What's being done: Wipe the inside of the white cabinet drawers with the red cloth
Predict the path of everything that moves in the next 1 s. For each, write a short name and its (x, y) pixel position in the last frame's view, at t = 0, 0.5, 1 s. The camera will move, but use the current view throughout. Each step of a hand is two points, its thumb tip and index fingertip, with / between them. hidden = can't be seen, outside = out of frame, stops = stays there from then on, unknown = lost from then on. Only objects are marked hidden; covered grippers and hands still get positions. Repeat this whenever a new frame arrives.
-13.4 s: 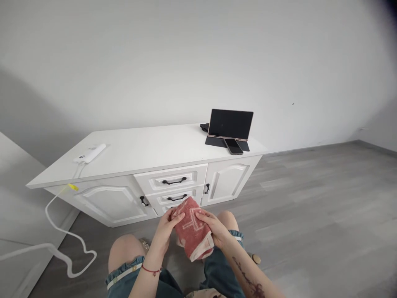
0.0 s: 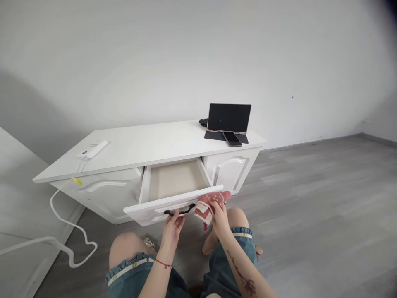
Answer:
white drawer with black handle: (177, 207) (174, 199) (174, 178)
left hand: (179, 212)/(176, 214) (177, 203)/(173, 206) (176, 180)/(172, 184)

